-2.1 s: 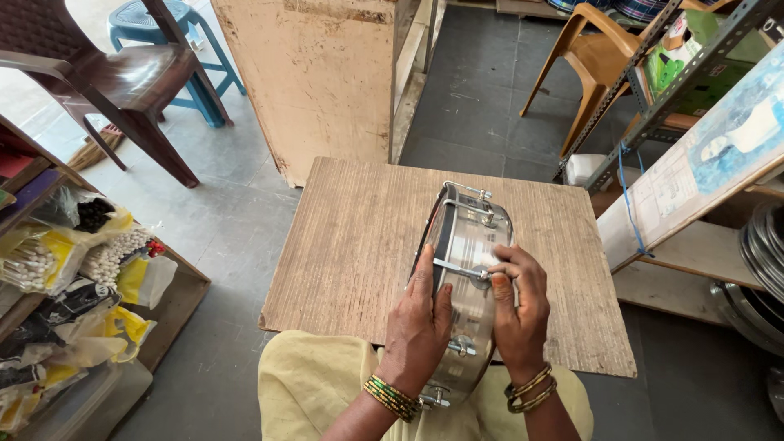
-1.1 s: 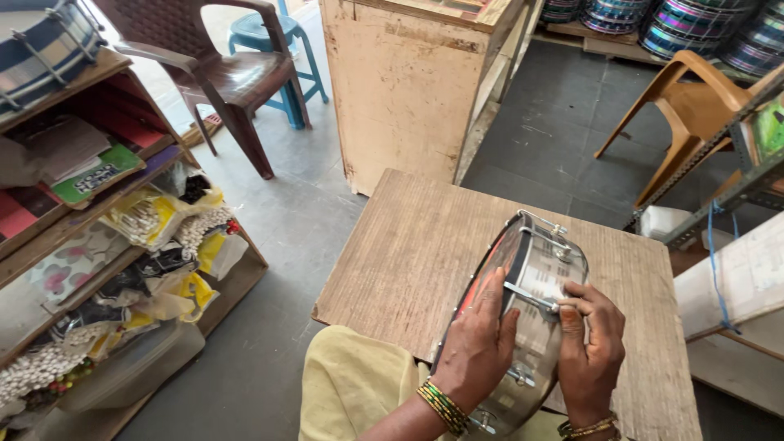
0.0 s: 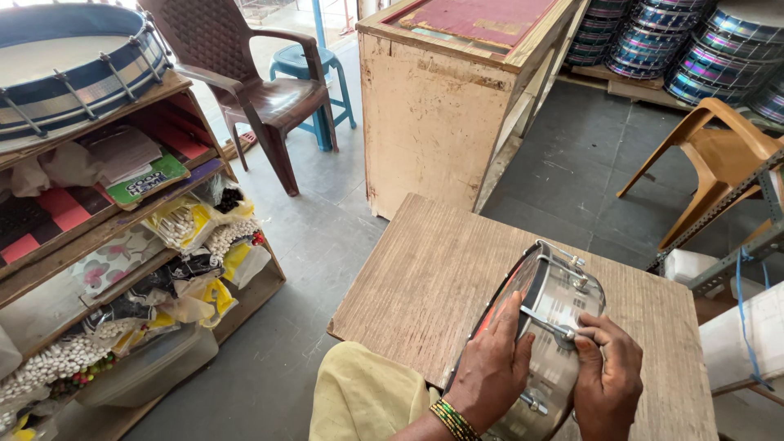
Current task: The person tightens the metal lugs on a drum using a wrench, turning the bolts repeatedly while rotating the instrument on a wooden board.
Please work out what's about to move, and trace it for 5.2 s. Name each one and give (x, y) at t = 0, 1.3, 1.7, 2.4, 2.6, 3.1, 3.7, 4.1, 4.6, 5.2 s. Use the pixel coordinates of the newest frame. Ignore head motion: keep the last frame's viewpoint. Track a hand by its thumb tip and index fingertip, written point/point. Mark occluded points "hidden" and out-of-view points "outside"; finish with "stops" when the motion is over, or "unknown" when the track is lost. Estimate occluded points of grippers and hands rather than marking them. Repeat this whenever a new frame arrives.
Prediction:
steel drum with metal lugs: (534, 343) (553, 340) (551, 333) (550, 335) (549, 343) (539, 335) (529, 331) (529, 334) (531, 337) (536, 336)
small steel wrench: hidden (584, 401) (586, 398) (644, 403) (694, 402) (637, 366) (600, 338) (600, 300) (588, 310) (580, 341)
left hand: (531, 340)/(512, 292) (528, 332)/(513, 284) (521, 315)/(512, 284) (524, 318)/(518, 280) (530, 319)/(529, 283) (534, 315)/(530, 275) (528, 324)/(522, 276) (524, 321)/(516, 273) (526, 325)/(517, 276) (533, 323)/(524, 273)
right hand: (578, 336)/(582, 335) (594, 417)/(599, 414) (586, 418)/(594, 417) (661, 397)/(656, 400) (731, 401)/(724, 401) (675, 378)/(677, 366) (605, 332)/(613, 325) (622, 280)/(622, 273) (600, 281)/(601, 276) (585, 331)/(595, 325)

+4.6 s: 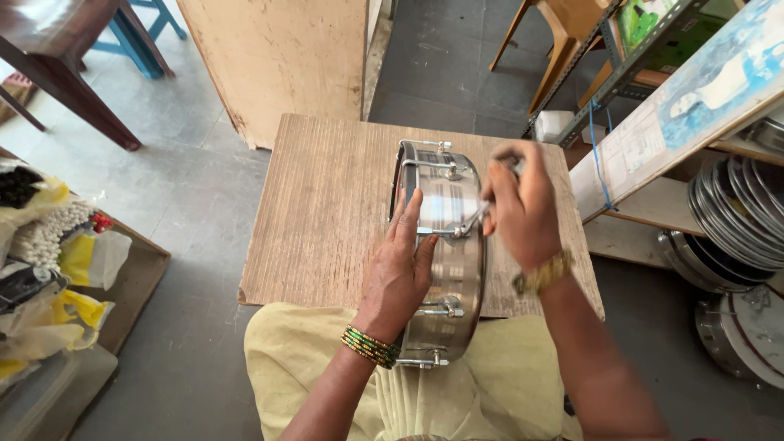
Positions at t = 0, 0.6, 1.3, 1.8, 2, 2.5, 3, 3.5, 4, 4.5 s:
small steel wrench: (488, 203) (487, 243) (485, 241) (484, 193) (511, 227) (483, 238) (509, 195) (490, 201) (488, 241) (523, 191)
left hand: (432, 238)/(413, 189) (439, 235)/(419, 184) (437, 238)/(416, 188) (433, 236)/(413, 188) (433, 235)/(412, 187) (437, 236)/(415, 187) (436, 237)/(395, 185) (445, 241)/(410, 188) (444, 240)/(412, 187) (441, 238)/(406, 185)
right hand: (495, 170)/(494, 165) (490, 231)/(499, 222) (495, 252)/(503, 250) (491, 145)/(485, 143) (519, 224)/(526, 213) (485, 236)/(496, 228) (522, 163)/(521, 156) (492, 158)/(489, 153) (492, 246)/(494, 244) (538, 165)/(538, 156)

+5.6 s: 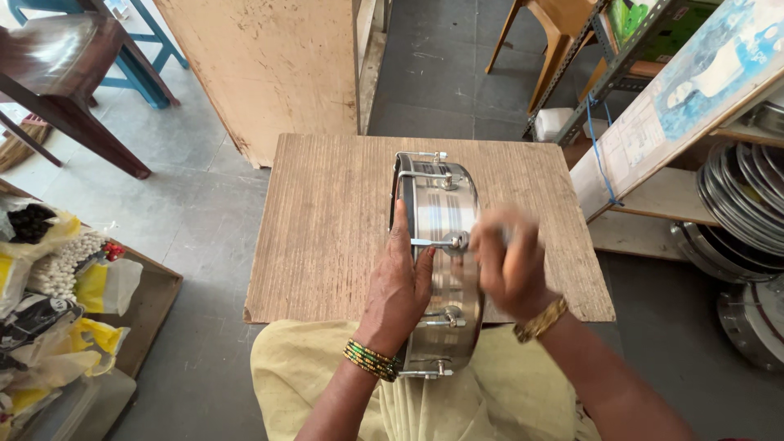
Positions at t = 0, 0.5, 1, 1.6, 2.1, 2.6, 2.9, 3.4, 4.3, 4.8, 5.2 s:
small steel wrench: (479, 240) (503, 236) (465, 205) (479, 213) (474, 252) (468, 201) (472, 249) (478, 200) (512, 222) (474, 202) (478, 252)
right hand: (480, 225)/(482, 219) (504, 225)/(508, 213) (455, 166)/(450, 164) (480, 178)/(476, 168) (480, 257)/(482, 256) (466, 159)/(459, 148) (466, 264)/(475, 257) (478, 167)/(472, 149) (520, 203)/(526, 187) (461, 172)/(453, 164) (489, 241)/(494, 227)

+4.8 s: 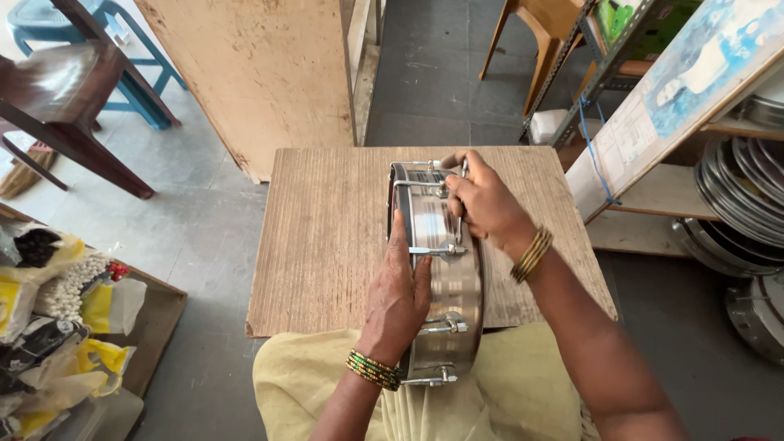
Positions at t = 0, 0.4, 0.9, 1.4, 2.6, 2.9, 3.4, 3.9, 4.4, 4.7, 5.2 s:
steel drum with metal lugs: (437, 269) (434, 269) (434, 272) (437, 269) (442, 278) (452, 301) (433, 305) (425, 307) (413, 294) (427, 276) (445, 271)
small steel wrench: (462, 205) (465, 252) (464, 207) (470, 220) (471, 215) (486, 254) (508, 265) hidden hidden hidden (519, 258)
left hand: (426, 260)/(393, 211) (423, 259)/(388, 210) (422, 258)/(387, 210) (423, 257)/(389, 207) (428, 269)/(397, 218) (437, 284)/(396, 228) (413, 259)/(369, 212) (403, 288)/(364, 238) (385, 284)/(349, 238) (401, 275)/(366, 229) (421, 240)/(393, 198)
right hand: (448, 177)/(441, 170) (475, 242)/(478, 228) (457, 173)/(452, 155) (466, 201)/(467, 177) (463, 183)/(455, 178) (476, 225)/(465, 214) (514, 240)/(508, 227) (458, 307)/(449, 315) (464, 286)/(455, 294) (472, 266)/(460, 273) (522, 234)/(516, 233)

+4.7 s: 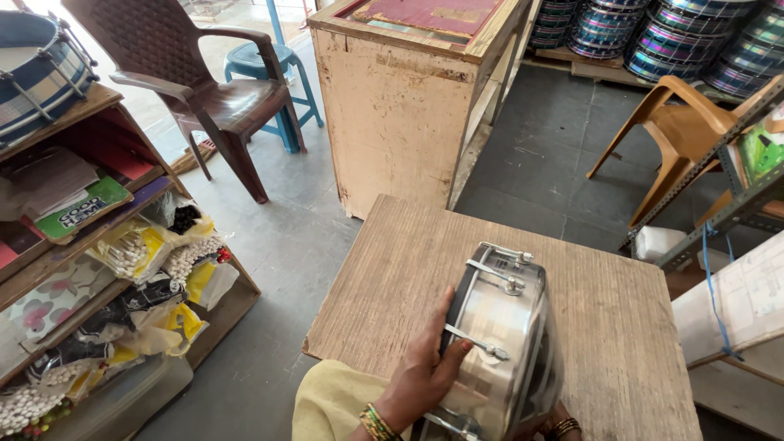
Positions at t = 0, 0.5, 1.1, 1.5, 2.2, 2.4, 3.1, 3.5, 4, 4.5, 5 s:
steel drum with metal lugs: (494, 350) (514, 352) (509, 355) (506, 351) (508, 353) (509, 352) (514, 355) stops
small steel wrench: hidden (598, 370) (584, 342) (559, 305) (539, 335) (557, 293) (557, 294) (566, 331) (570, 288) (559, 288) (548, 338)
left hand: (468, 340)/(446, 285) (497, 313)/(480, 264) (497, 318)/(491, 270) (495, 321)/(483, 269) (496, 326)/(483, 269) (494, 323)/(482, 268) (496, 322)/(484, 267) stops
right hand: (539, 360)/(525, 363) (608, 345)/(600, 341) (589, 337)/(608, 322) (558, 284)/(571, 269) (540, 333)/(547, 334) (562, 258)/(562, 252) (561, 263)/(558, 253) (565, 316)/(573, 307) (579, 259)/(577, 243) (568, 257)/(568, 241) (552, 330)/(557, 324)

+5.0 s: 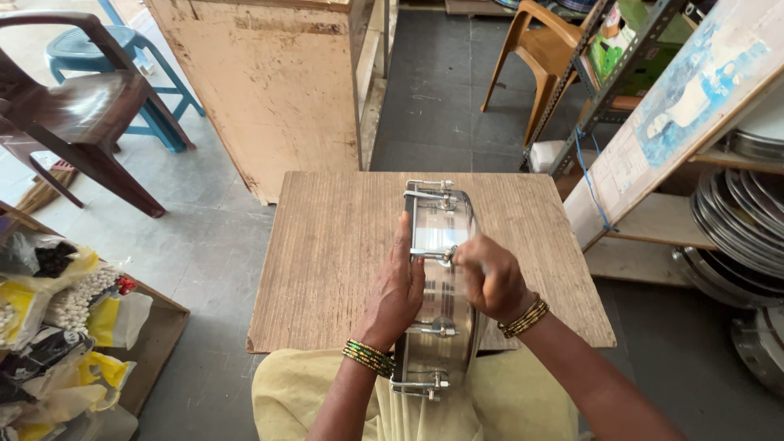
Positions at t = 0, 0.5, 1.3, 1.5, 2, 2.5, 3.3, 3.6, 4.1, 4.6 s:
small steel wrench: (463, 256) (464, 258) (470, 227) (480, 208) (463, 212) (471, 228) (468, 216) (469, 256) (483, 225) (469, 215)
right hand: (464, 248)/(467, 242) (466, 273)/(468, 276) (472, 210)/(475, 187) (485, 184)/(483, 165) (462, 186)/(460, 169) (472, 209)/(475, 184) (472, 190)/(474, 166) (472, 254)/(475, 240) (484, 209)/(488, 185) (470, 187)/(469, 166)

